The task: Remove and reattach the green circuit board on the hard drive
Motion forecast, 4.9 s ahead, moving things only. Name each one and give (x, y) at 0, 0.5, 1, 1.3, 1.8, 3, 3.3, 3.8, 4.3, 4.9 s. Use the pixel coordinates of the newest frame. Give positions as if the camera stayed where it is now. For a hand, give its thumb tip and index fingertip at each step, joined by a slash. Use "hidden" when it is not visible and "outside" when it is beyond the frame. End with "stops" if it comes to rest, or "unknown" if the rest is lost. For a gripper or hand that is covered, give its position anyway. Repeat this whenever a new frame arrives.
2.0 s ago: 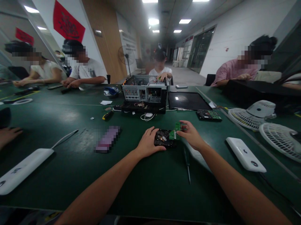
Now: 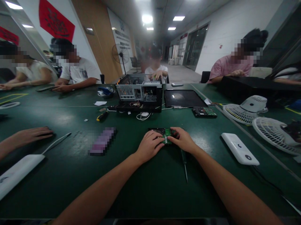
green-handled screwdriver: (184, 162) (184, 162) (184, 162) (184, 162) (184, 162) (184, 162) (184, 162) (184, 162) (184, 162) (183, 156)
left hand: (163, 144)/(166, 139) (163, 145)/(167, 141) (162, 144)/(167, 142) (162, 144)/(167, 142) (170, 146)/(174, 139) (171, 146)/(174, 138) (170, 145)/(173, 139) (171, 150)/(176, 143) (171, 150)/(176, 143) (171, 147)/(174, 140)
right hand: (169, 136)/(170, 128) (186, 127)/(184, 125) (188, 129)/(187, 129) (187, 129)/(187, 129) (186, 128)/(186, 128) (186, 128)/(187, 129) (185, 127)/(184, 129) (176, 133)/(175, 133) (174, 132)/(175, 132) (178, 147)/(180, 142)

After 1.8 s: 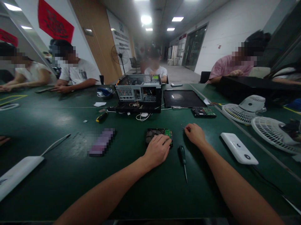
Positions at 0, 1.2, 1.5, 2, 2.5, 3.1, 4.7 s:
green-handled screwdriver: (184, 161) (184, 161) (184, 161) (184, 161) (184, 161) (182, 156) (225, 127)
right hand: (186, 128)/(186, 128) (186, 128)/(186, 129) (184, 127)/(184, 129) (175, 133)/(174, 134) (174, 133)/(174, 132) (178, 147)/(179, 142) (229, 122)/(229, 126)

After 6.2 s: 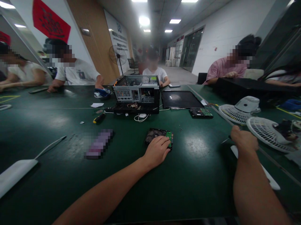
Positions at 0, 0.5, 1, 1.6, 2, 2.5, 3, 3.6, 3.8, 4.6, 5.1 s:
green-handled screwdriver: (228, 139) (188, 122) (178, 124) (178, 125) (178, 124) (176, 125) stops
right hand: (236, 127)/(243, 136) (192, 117)/(190, 118) (176, 125)/(182, 115) (175, 126)/(181, 114) (175, 126)/(181, 114) (173, 127)/(179, 114) stops

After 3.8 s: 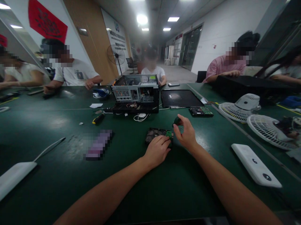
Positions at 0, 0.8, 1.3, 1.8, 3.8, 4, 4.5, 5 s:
left hand: (170, 148)/(172, 141) (170, 148)/(172, 141) (170, 148)/(172, 141) (170, 148)/(173, 141) outside (201, 179)/(192, 174) (178, 154)/(178, 152) (171, 151)/(175, 142)

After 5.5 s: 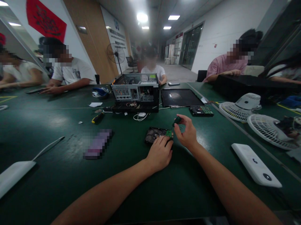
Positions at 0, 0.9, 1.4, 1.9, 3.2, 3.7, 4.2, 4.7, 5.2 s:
black hard drive: (160, 136) (161, 138) (161, 137) (162, 139) (162, 138) (163, 144) (166, 141) stops
green-handled screwdriver: (176, 122) (197, 122) (186, 129) (186, 129) (186, 125) (185, 124) (183, 126) (181, 126) (179, 129)
right hand: (176, 125)/(179, 115) (195, 121)/(194, 116) (183, 128)/(182, 128) (184, 129)/(185, 129) (181, 127)/(179, 124) (183, 120)/(185, 118) (179, 124)/(180, 121) (177, 126)/(178, 120) (183, 121)/(178, 121)

